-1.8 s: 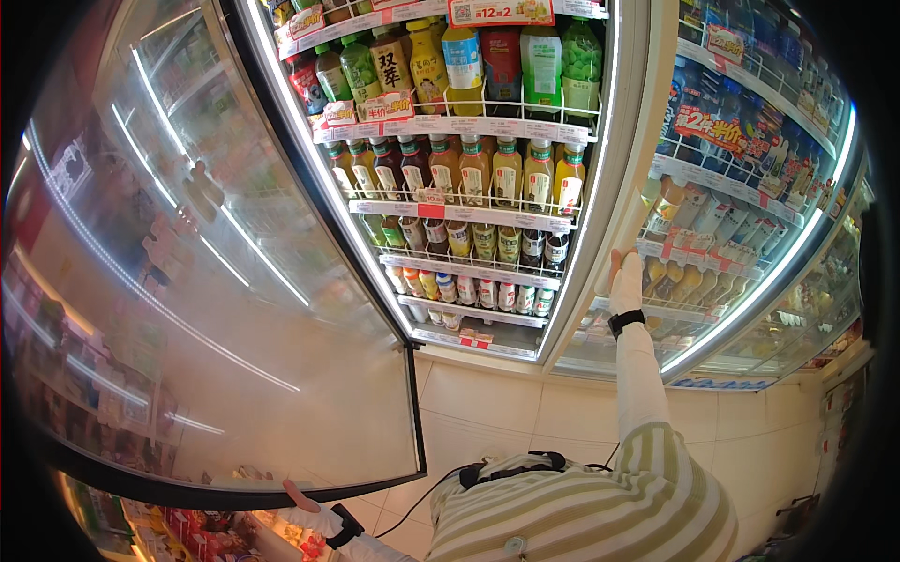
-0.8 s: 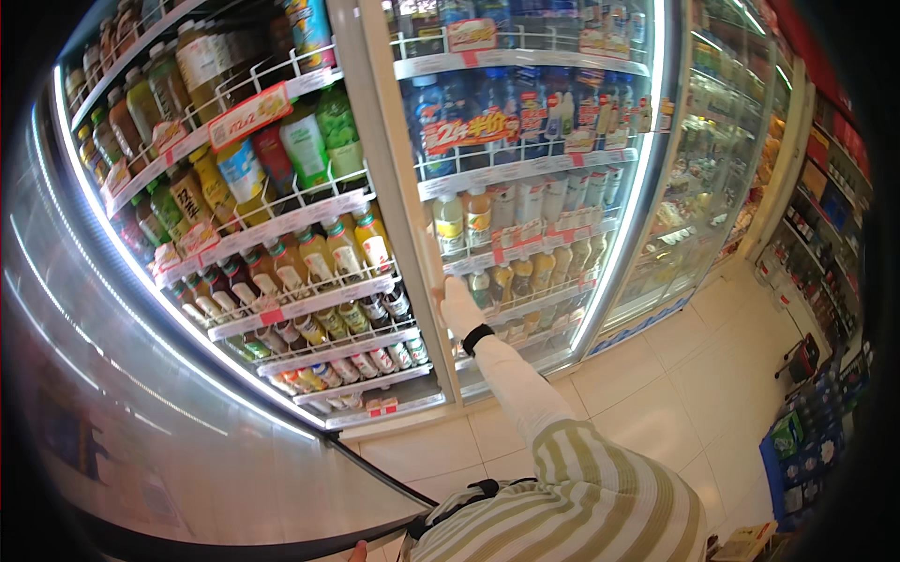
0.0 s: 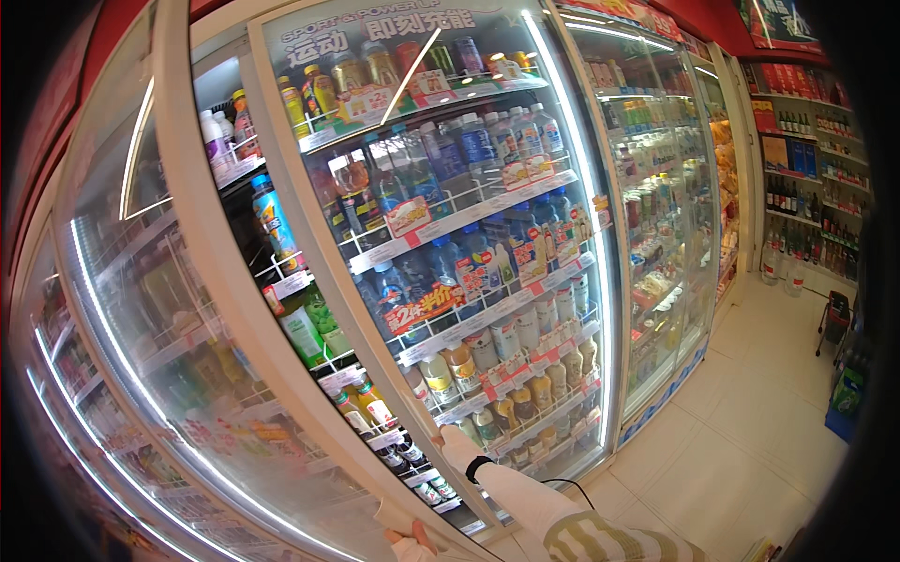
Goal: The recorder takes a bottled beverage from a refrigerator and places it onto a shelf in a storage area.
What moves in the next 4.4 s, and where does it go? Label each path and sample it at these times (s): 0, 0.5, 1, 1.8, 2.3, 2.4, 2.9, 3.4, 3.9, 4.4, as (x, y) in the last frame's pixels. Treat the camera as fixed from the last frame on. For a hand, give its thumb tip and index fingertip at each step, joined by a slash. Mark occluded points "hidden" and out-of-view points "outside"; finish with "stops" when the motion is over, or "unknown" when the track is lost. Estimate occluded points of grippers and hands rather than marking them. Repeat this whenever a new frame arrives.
glass fridge door with green drink stickers: (183, 358) (251, 386) (255, 387) (260, 420) (268, 436) (270, 436) (269, 435) (266, 427) (287, 420) (271, 418)
glass fridge door with red sale sticker: (464, 260) (464, 260) (464, 260) (464, 260) (464, 260) (464, 260) (464, 260) (464, 260) (509, 335) (633, 377)
left hand: (425, 519)/(406, 522) (419, 434)/(418, 437) (419, 424)/(420, 426) (420, 433)/(421, 429) (425, 429)/(423, 424) (422, 431)/(422, 426) (422, 428)/(423, 425) (424, 428)/(419, 422) (425, 427)/(427, 427) (409, 426)/(405, 425)
right hand: (438, 435)/(443, 435) (460, 422)/(455, 422) (464, 420)/(460, 420) (462, 423)/(462, 418) (460, 420)/(460, 417) (459, 421)/(459, 418) (469, 417)/(462, 409) (468, 418)/(462, 410) (490, 448)/(489, 447) (612, 514)/(600, 499)

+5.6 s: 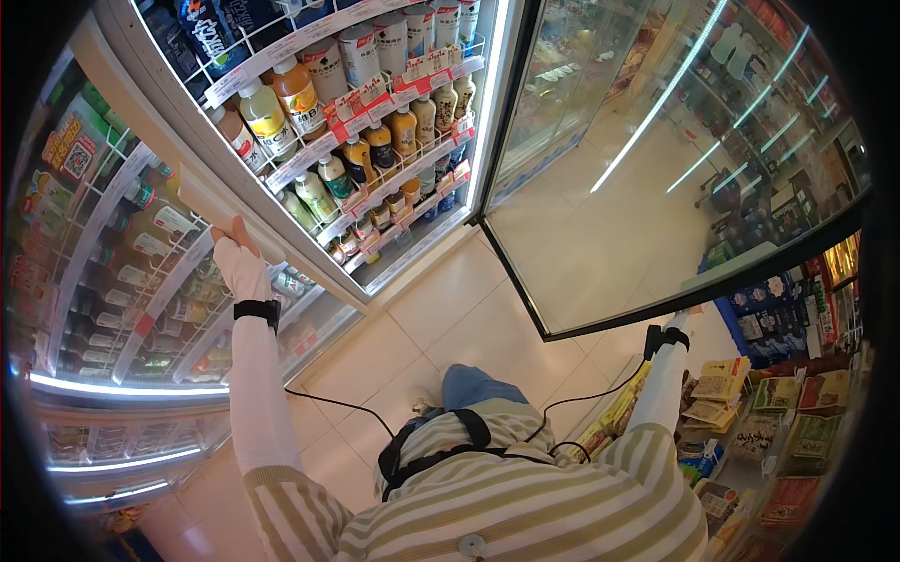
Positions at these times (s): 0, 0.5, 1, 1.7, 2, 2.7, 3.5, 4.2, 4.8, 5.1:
glass fridge door with red sale sticker: (661, 162) (602, 193) (602, 193) (602, 193) (602, 193) (602, 193) (602, 193) (602, 193) (602, 193) (667, 134)
left hand: (239, 210)/(239, 213) (224, 254)/(212, 265) (229, 272)/(209, 283) (415, 266)/(398, 261) (422, 260)/(412, 253) (443, 278)/(440, 273) (449, 282)/(448, 278) (470, 301)/(469, 299) (495, 319)/(494, 313) (530, 329)/(532, 319)
right hand: (680, 299)/(675, 298) (529, 246)/(526, 246) (460, 206)/(455, 215) (417, 195)/(418, 190) (415, 196)/(413, 192) (426, 179)/(423, 179) (435, 179)/(431, 180) (448, 191)/(443, 194) (498, 347)/(484, 333) (566, 388)/(568, 368)

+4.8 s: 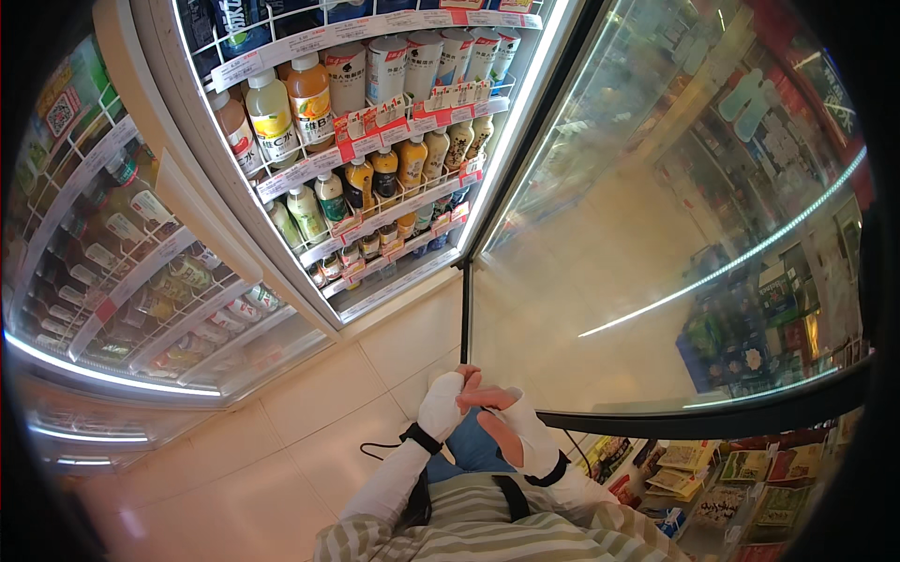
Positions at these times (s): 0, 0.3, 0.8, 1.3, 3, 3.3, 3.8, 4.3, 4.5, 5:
glass fridge door with red sale sticker: (668, 232) (686, 213) (433, 122) (368, 48) hidden hidden hidden hidden hidden hidden
left hand: (474, 377)/(473, 369) (513, 394)/(514, 382) (331, 404)/(334, 397) (360, 412)/(362, 408) (689, 197)/(686, 196) (669, 154)/(666, 155) (696, 140)/(693, 139) (682, 111)/(681, 112) (656, 98)/(656, 99) (625, 75)/(627, 77)
right hand: (482, 415)/(468, 398) (544, 457)/(548, 436) (390, 353)/(395, 343) (279, 245)/(273, 241) (671, 307)/(667, 309) (706, 201)/(703, 199) (706, 191)/(703, 192) (685, 146)/(684, 148) (670, 122)/(669, 121) (644, 105)/(643, 102)

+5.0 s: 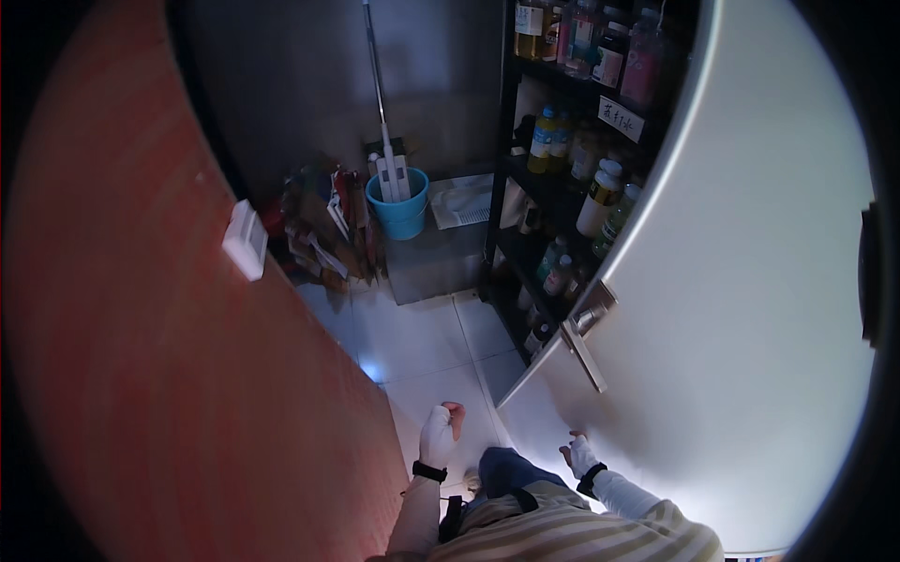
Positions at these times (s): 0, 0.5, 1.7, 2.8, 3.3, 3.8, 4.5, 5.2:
white door with metal handle: (738, 309) (738, 309) (678, 420) (577, 509) outside outside (706, 453) (706, 453)
orange drink bottle with white cap and label: hidden (689, 307) (689, 307) (689, 307) (689, 307) (698, 315) (693, 320) (668, 323)
left hand: (451, 409)/(461, 412) (423, 305)/(423, 308) (523, 277)/(523, 278) (529, 265)/(527, 273) (593, 304)/(587, 313) (690, 317)/(706, 306) (689, 341)/(706, 316) (655, 343)/(682, 311)
right hand: (560, 448)/(571, 431) (523, 405)/(529, 411) (576, 351)/(594, 390) (485, 444)/(471, 474) (442, 476)/(431, 493) (396, 512)/(395, 519) (653, 400)/(666, 402) (703, 333)/(730, 348)

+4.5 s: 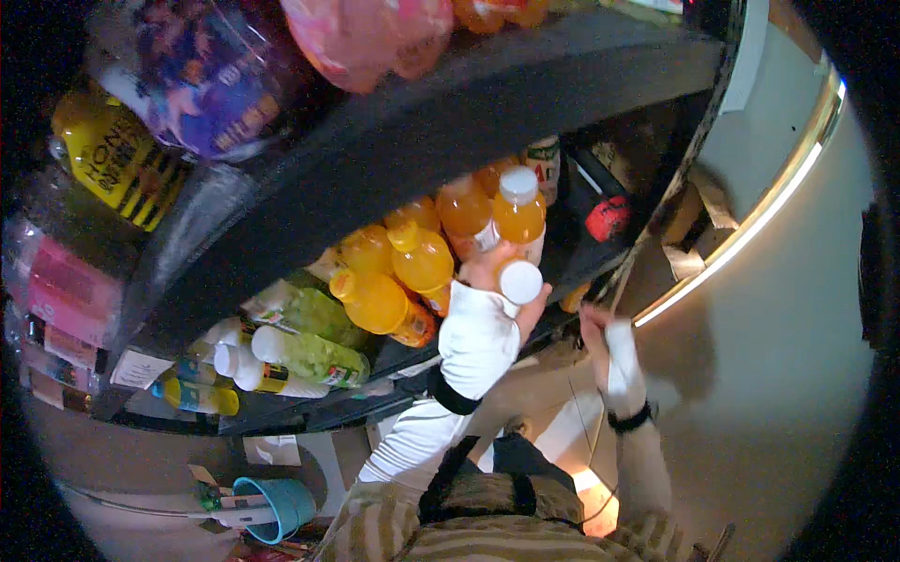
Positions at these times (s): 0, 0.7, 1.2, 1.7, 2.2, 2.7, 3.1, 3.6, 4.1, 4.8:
orange drink bottle with white cap and label: (506, 274) (495, 316) (494, 315) (464, 401) (422, 415) (425, 442) (446, 441) (423, 447) (410, 452) (423, 449)
orange drink bottle with white cap and label: (519, 215) (549, 232) (569, 229) (558, 216) (548, 203) (553, 187) stops
orange drink bottle with white cap and label: (467, 218) (467, 218) (467, 218) (467, 218) (467, 218) (508, 250) (514, 246) (481, 219) (502, 235) (490, 241)
left hand: (535, 285)/(508, 247) (519, 343)/(483, 290) (514, 344)/(470, 290) (381, 334)/(426, 315) (346, 368)/(384, 346) (365, 401)/(397, 378) (395, 405)/(422, 382) (373, 417)/(395, 390) (369, 431)/(390, 403) (407, 430)/(416, 404)
right hand: (585, 331)/(591, 308) (524, 246)/(561, 199) (559, 228)/(584, 202) (554, 199)/(549, 185) (520, 182)/(533, 145) (497, 235)/(522, 201) (508, 214)/(523, 201) (457, 187)/(460, 180) (475, 184)/(481, 172) (477, 192)/(489, 178)

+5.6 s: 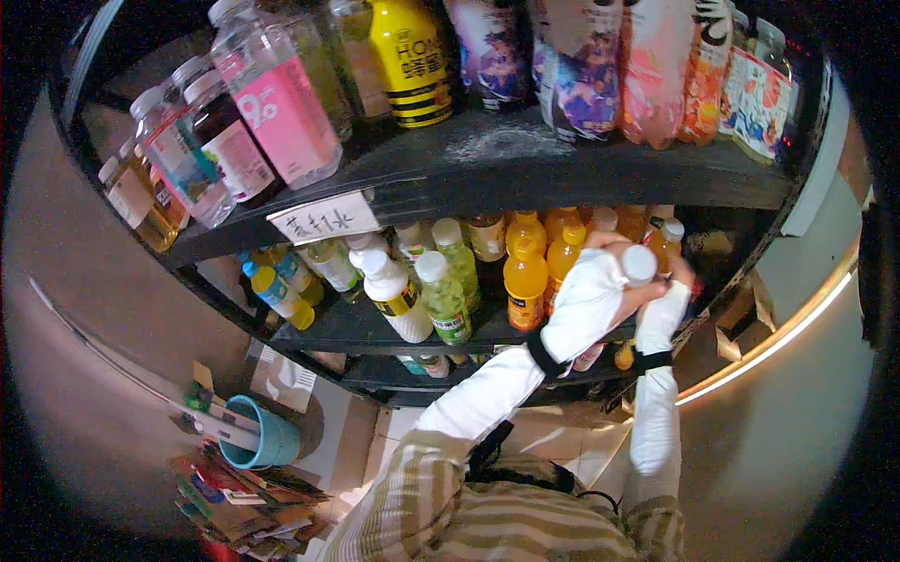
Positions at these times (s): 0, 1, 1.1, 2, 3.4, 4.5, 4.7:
orange drink bottle with white cap and label: (629, 281) (620, 251) (619, 252) (615, 289) stops
white bottle with yellow and black label: (397, 296) (397, 296) (397, 296) (381, 328) (376, 326) (370, 299) (348, 311)
green drink bottle with white cap: (443, 298) (443, 298) (443, 298) (443, 298) (463, 309) (508, 297) (519, 299)
left hand: (665, 293)/(644, 263) (637, 269)/(632, 265) (636, 272)/(633, 263) (412, 337)/(393, 319) (402, 343)/(387, 322) (370, 306)/(375, 285) (334, 314)/(379, 303)
right hand: (665, 269)/(673, 250) (642, 275)/(647, 252) (641, 276)/(646, 252) (506, 364)/(500, 358) (445, 289)/(491, 272) (482, 324)/(516, 295) (489, 330)/(516, 311)

